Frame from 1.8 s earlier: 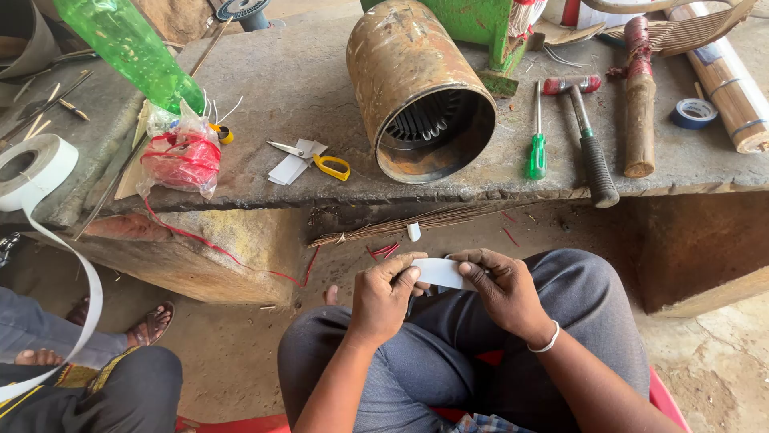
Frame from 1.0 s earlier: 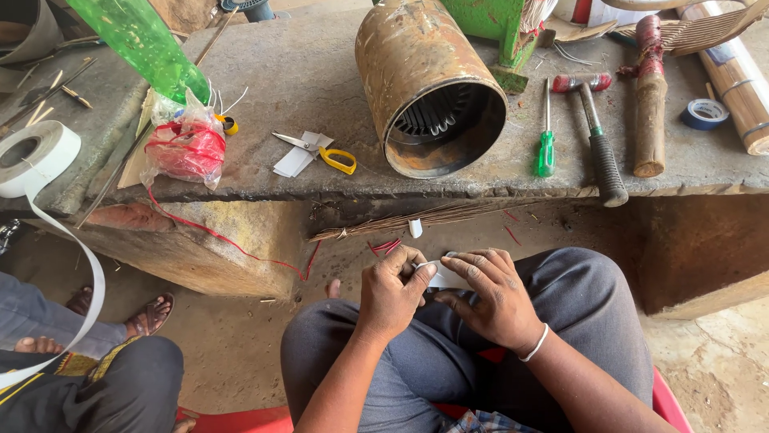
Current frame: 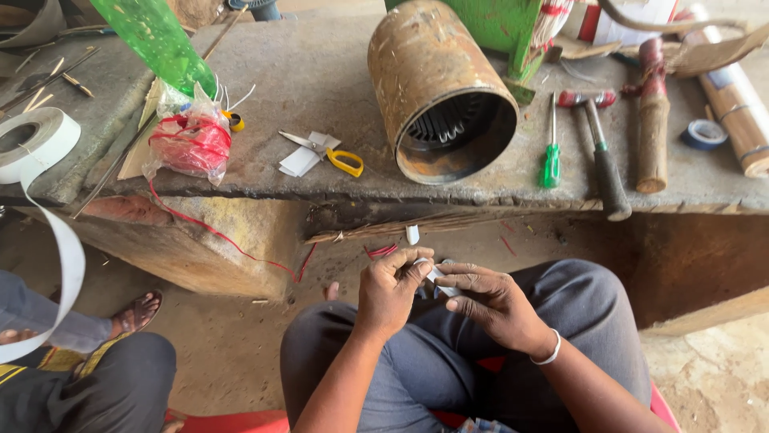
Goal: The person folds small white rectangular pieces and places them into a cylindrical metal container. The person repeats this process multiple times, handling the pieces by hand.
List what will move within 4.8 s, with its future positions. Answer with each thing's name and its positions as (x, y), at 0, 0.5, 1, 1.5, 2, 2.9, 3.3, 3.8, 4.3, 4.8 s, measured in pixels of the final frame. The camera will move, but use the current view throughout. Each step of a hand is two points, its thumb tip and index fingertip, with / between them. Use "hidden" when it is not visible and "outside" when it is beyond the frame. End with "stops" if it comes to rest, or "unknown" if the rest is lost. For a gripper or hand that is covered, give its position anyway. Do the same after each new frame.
white rectangular paper strip: (437, 277) (447, 148) (442, 146) hidden hidden hidden hidden hidden hidden hidden
left hand: (429, 262)/(430, 252) (422, 251)/(421, 239) (427, 256)/(430, 249) (429, 260)/(432, 254) (439, 264)/(440, 255) (446, 270)/(445, 262) (447, 276)/(445, 266) (450, 281)/(449, 270) (451, 283)/(449, 274) (314, 187)/(308, 181)
right hand: (448, 307)/(435, 280) (441, 166)/(442, 137) (436, 164)/(439, 139) (433, 154)/(447, 143) (437, 131)/(446, 137) (436, 137)/(444, 138) (445, 142)/(449, 123) (451, 134)/(458, 125) (445, 137)/(447, 133) (443, 189)/(448, 173)

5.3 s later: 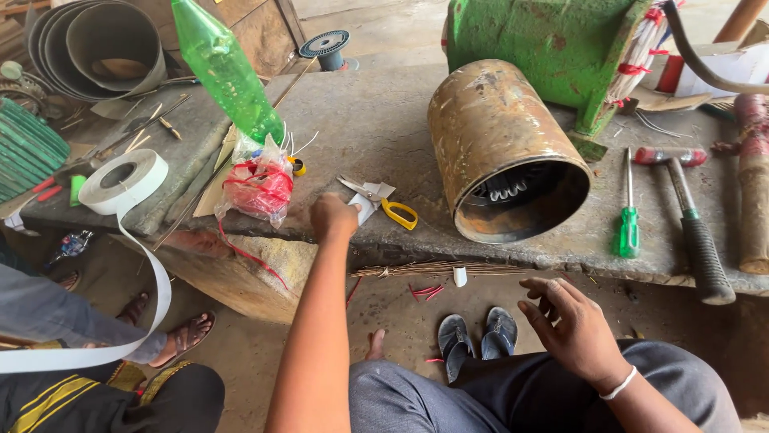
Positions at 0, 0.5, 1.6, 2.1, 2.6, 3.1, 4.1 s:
white rectangular paper strip: (362, 208) (353, 204) (522, 356) (509, 379) (514, 377) (515, 383) (511, 372)
left hand: (359, 207)/(344, 200) (339, 193)/(336, 186) (509, 329)/(510, 303) (507, 338)/(507, 327) (515, 341)/(512, 328) (518, 341)/(514, 332) (515, 343)/(517, 340)
right hand: (521, 306)/(524, 282) (524, 302)/(527, 283) (522, 342)/(516, 315) (522, 345)/(517, 333) (527, 345)/(519, 326) (527, 345)/(520, 332) (531, 347)/(520, 341)

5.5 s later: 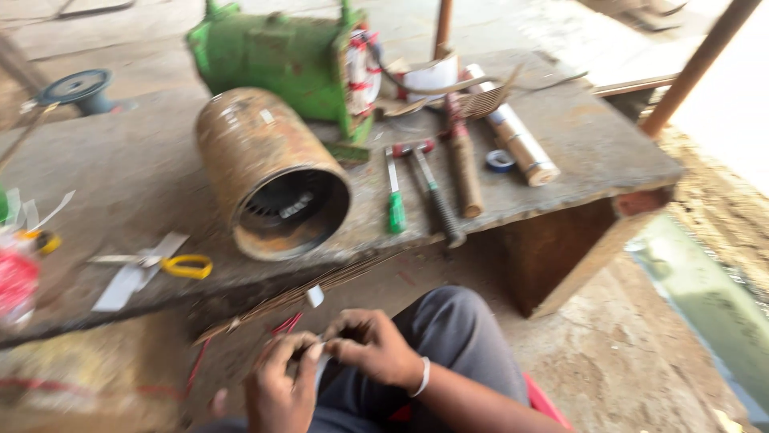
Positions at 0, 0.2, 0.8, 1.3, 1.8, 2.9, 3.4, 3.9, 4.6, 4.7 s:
white rectangular paper strip: (321, 369) (324, 376) (320, 372) (337, 361) (345, 349) (322, 362) (320, 338) (328, 341) (331, 354) (332, 357)
right hand: (330, 349)/(325, 345) (330, 346)/(328, 344) (334, 343)/(325, 338) (328, 345)/(329, 339) (323, 356)/(322, 346) (340, 322)/(329, 320) (331, 340)/(331, 335) (344, 321)/(341, 319) (327, 336)/(328, 328) (325, 342)/(324, 333)

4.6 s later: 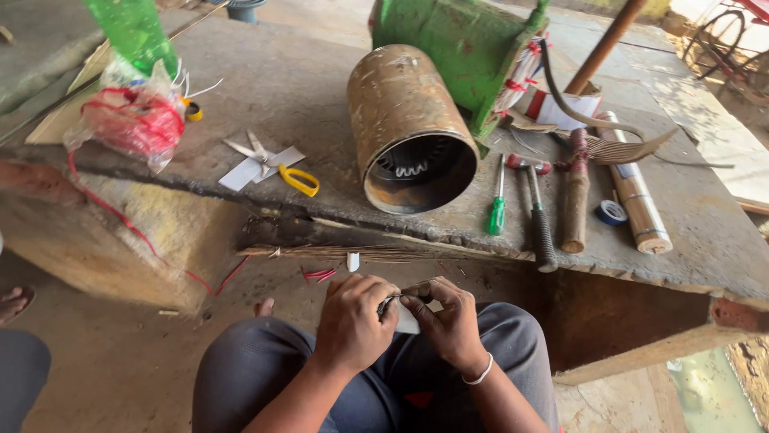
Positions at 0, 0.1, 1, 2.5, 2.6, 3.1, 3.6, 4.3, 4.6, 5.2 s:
white rectangular paper strip: (407, 318) (408, 321) (426, 319) (404, 293) (399, 272) hidden hidden hidden hidden hidden
left hand: (396, 300)/(394, 291) (396, 304)/(394, 297) (411, 298)/(420, 282) (395, 274)/(394, 272) (390, 267)/(387, 258) (397, 275)/(394, 268) (401, 283)/(400, 275) (413, 297)/(411, 286) (418, 302)/(414, 288) (418, 308)/(416, 291)
right hand: (406, 301)/(409, 294) (403, 305)/(406, 297) (462, 318)/(461, 306) (412, 326)/(395, 292) (415, 304)/(397, 281) (458, 192)/(447, 174) (448, 172)/(445, 148) (450, 184)/(447, 161) (454, 177)/(453, 164) (446, 168)/(454, 164)

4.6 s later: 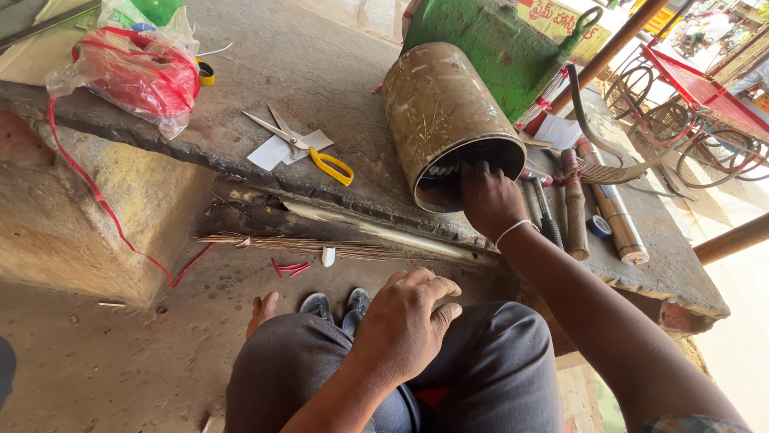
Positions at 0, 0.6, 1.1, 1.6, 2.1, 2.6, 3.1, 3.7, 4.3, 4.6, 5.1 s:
white rectangular paper strip: (273, 152) (273, 152) (273, 152) (273, 152) (273, 152) (273, 152) (273, 152) (273, 152) (253, 129) (455, 295) (456, 337)
left hand: (461, 307)/(453, 293) (459, 314)/(452, 295) (457, 316)/(450, 300) (452, 322)/(442, 307) (454, 327)/(443, 308) (453, 328)/(444, 307) (451, 328)/(442, 307) (250, 148)/(210, 142) (221, 147)/(199, 108) (417, 268)/(413, 262) (441, 304)/(434, 301)
right hand: (470, 182)/(468, 169) (460, 172)/(466, 170) (463, 179)/(461, 174) (475, 175)/(470, 155) (471, 169)/(475, 173) (466, 165)/(468, 166) (470, 166)/(469, 167) (449, 280)/(457, 265) (445, 287)/(450, 269) (449, 303)/(440, 281) (444, 311)/(439, 301)

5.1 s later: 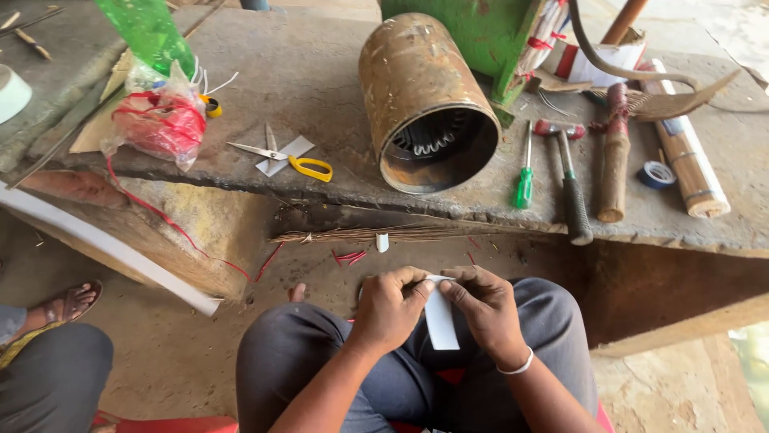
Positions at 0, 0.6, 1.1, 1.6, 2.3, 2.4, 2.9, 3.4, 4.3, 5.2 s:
right hand: (446, 287)/(443, 277) (449, 292)/(445, 276) (449, 291)/(442, 282) (452, 289)/(446, 285) (449, 288)/(443, 285) (448, 289)/(442, 286) (449, 289)/(440, 289) (450, 286)/(441, 285) (453, 291)/(445, 289) (456, 305)/(453, 304)

